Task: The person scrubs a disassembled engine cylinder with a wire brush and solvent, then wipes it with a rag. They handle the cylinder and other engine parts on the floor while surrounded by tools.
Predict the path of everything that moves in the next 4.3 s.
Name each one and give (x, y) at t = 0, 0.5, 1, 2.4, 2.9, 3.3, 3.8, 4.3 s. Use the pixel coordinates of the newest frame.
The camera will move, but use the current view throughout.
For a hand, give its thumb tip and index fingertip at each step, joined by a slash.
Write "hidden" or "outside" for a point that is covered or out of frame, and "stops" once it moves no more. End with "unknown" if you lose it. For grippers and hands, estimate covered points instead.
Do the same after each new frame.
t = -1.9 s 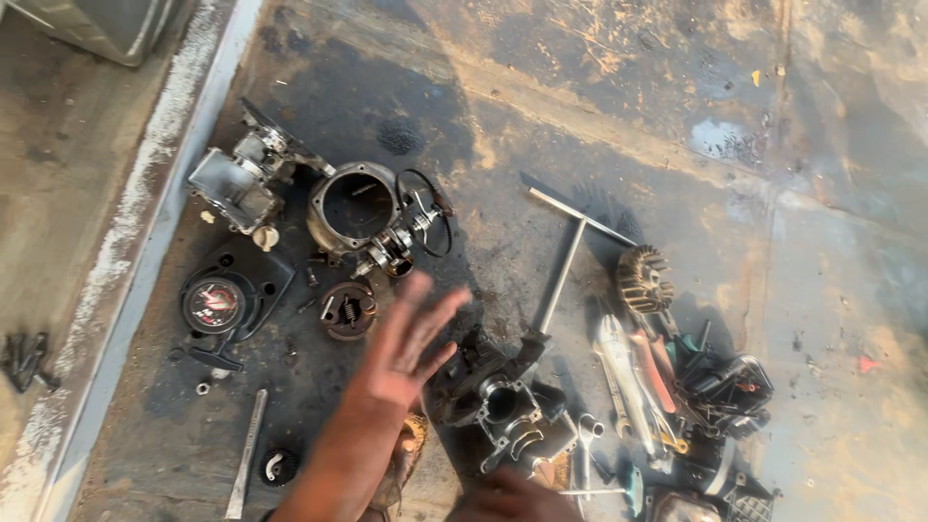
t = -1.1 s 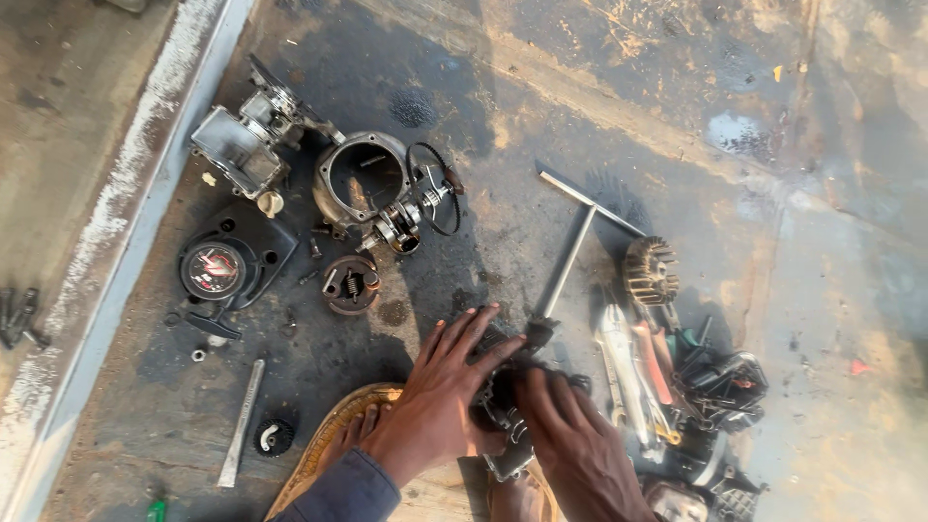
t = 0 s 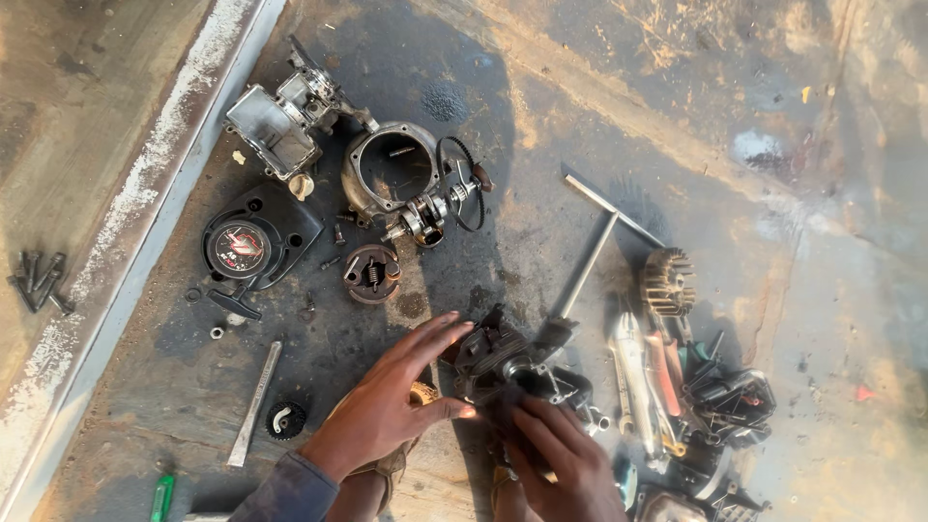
finned metal engine cylinder: (515, 377) (522, 394) (503, 393) (527, 402) (532, 393) (538, 404) (538, 407) (537, 413)
dark oily rag: (503, 406) (580, 361) (523, 364) (580, 479) (535, 398) (672, 461) (528, 457) hidden
left hand: (472, 420)/(469, 325) (482, 411)/(471, 328) (484, 405)/(473, 333) (483, 408)/(472, 329) (492, 417)/(475, 334) (491, 415)/(472, 334) (492, 428)/(476, 343) (496, 444)/(478, 355)
right hand: (510, 445)/(513, 414) (589, 414)/(590, 376) (544, 381)/(532, 362) (589, 500)/(592, 472) (544, 476)/(524, 409) (668, 494)/(666, 448) (507, 511)/(499, 470) outside/(540, 517)

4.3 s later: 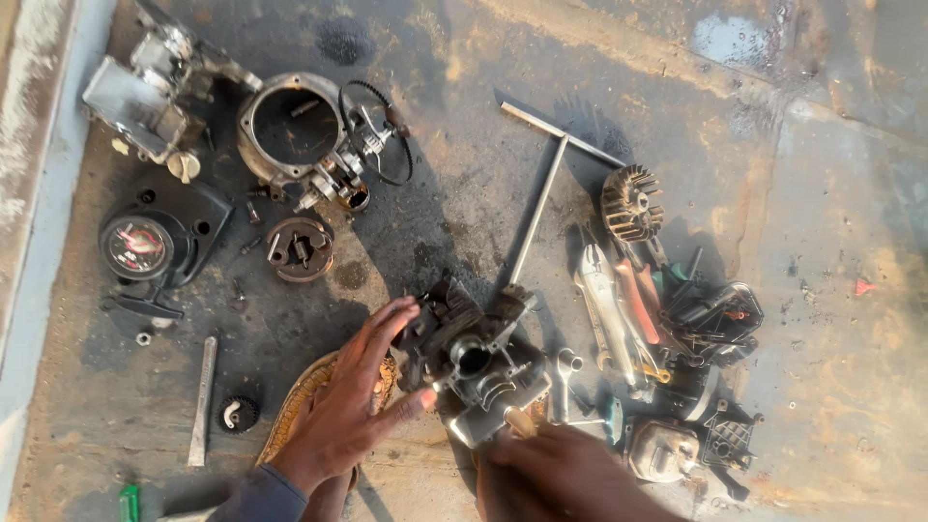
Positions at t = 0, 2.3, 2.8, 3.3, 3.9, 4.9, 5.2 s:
finned metal engine cylinder: (471, 361) hidden hidden hidden (443, 330) (448, 307) (462, 306)
dark oily rag: hidden hidden hidden hidden hidden (564, 345) (481, 322)

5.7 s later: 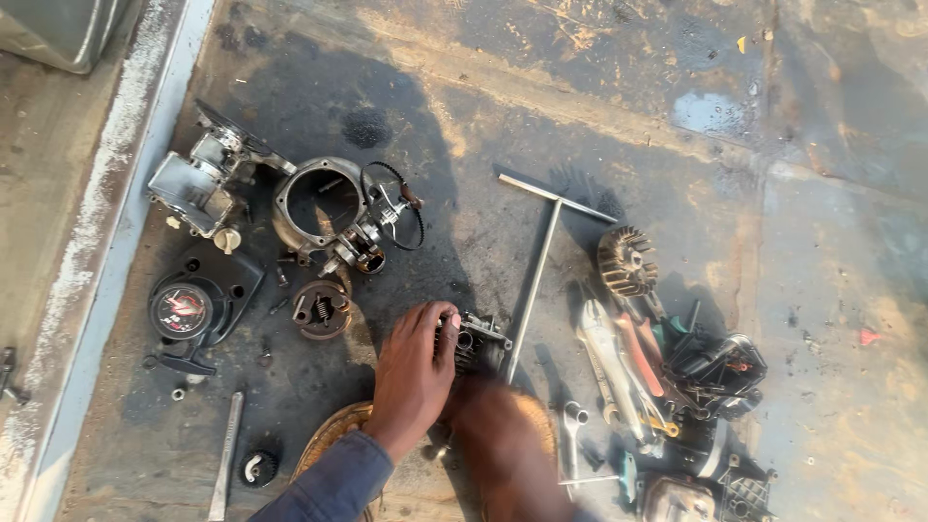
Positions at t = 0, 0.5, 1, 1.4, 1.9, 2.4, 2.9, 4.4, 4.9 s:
dark oily rag: (473, 394) (502, 360) (476, 434) (444, 419) (454, 415) (443, 423) (460, 428) (512, 358) (507, 328)
left hand: (456, 322)/(449, 316) (457, 322)/(447, 313) (449, 317)/(442, 303) (438, 313)/(437, 308) (441, 315)/(439, 310) (437, 317)/(437, 313) (441, 315)/(439, 313) (451, 322)/(442, 308) (450, 321)/(442, 306)
right hand: (472, 429)/(456, 401) (503, 387)/(490, 361) (495, 452)/(483, 427) (439, 457)/(424, 426) (450, 437)/(448, 412) (424, 423)/(430, 415) (453, 432)/(460, 418) (512, 385)/(513, 363) (512, 336)/(516, 322)

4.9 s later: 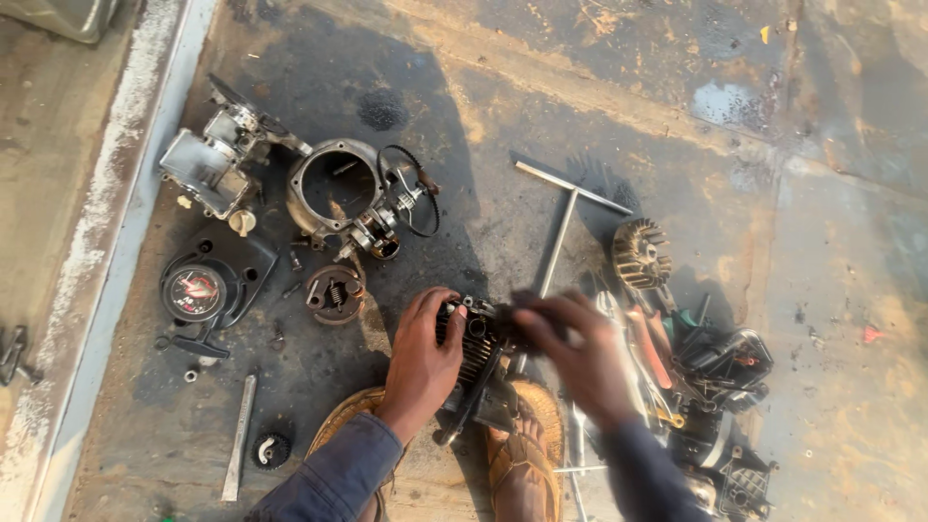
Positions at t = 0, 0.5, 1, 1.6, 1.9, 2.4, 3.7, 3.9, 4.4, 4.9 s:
dark oily rag: (519, 319) (510, 314) (497, 310) (520, 317) (535, 280) (526, 344) (502, 298) (545, 233) (493, 265) (645, 198)
left hand: (462, 311)/(454, 296) (460, 311)/(454, 297) (461, 307)/(453, 292) (452, 305)/(446, 287) (451, 305)/(445, 287) (456, 316)/(429, 297) (471, 331)/(441, 307) (471, 330)/(440, 304) (471, 330)/(436, 300) (468, 331)/(435, 283)
right hand: (523, 328)/(527, 314) (506, 320)/(505, 313) (484, 319)/(485, 304) (513, 314)/(520, 310) (549, 288)/(545, 265) (529, 316)/(518, 330) (505, 285)/(501, 281) (566, 236)/(569, 225) (501, 236)/(488, 219) (663, 205)/(641, 214)

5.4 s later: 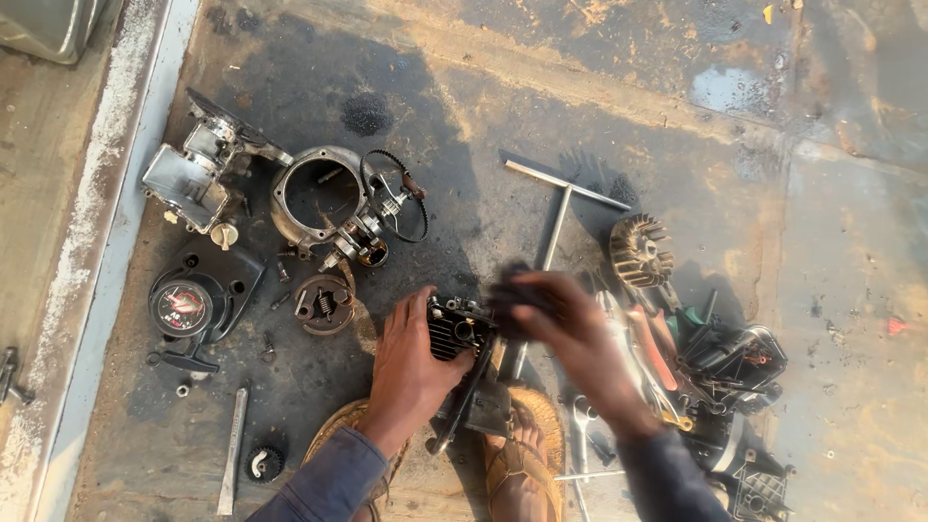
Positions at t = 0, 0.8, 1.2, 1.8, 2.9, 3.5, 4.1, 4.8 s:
finned metal engine cylinder: (464, 360) (463, 366) (466, 362) (452, 355) (508, 368) (479, 377) (487, 390) (490, 399)
dark oily rag: (513, 302) (482, 291) (464, 265) (664, 314) (625, 373) (526, 382) (627, 370) (561, 429)
left hand: (469, 351)/(428, 289) (464, 358)/(420, 288) (470, 355)/(423, 281) (509, 420)/(500, 311) (494, 458)/(468, 303) (486, 485)/(448, 327) (490, 493)/(447, 341) (479, 500)/(449, 354)
right hand: (523, 321)/(513, 295) (503, 287)/(495, 279) (480, 274)/(466, 250) (709, 292)/(663, 290) (662, 407)/(636, 368) (537, 424)/(534, 391) (617, 386)/(617, 357) (564, 455)/(560, 436)

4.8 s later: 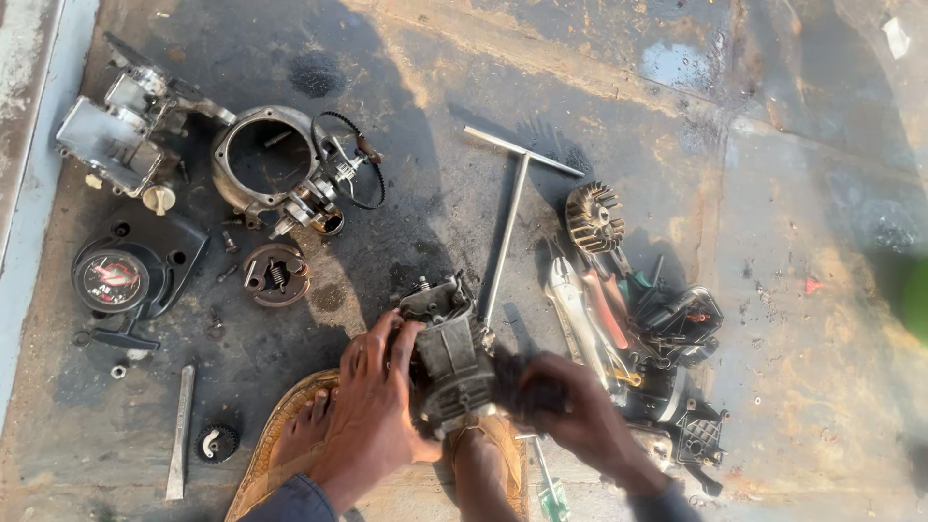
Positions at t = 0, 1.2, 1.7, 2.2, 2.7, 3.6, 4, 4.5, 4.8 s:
finned metal engine cylinder: (451, 357) (421, 307) (422, 305) (424, 302) (441, 344) stops
dark oily rag: (519, 383) hidden hidden hidden hidden (582, 390) (568, 404) (474, 435) hidden
left hand: (442, 454)/(410, 315) (408, 353)/(400, 264) unknown

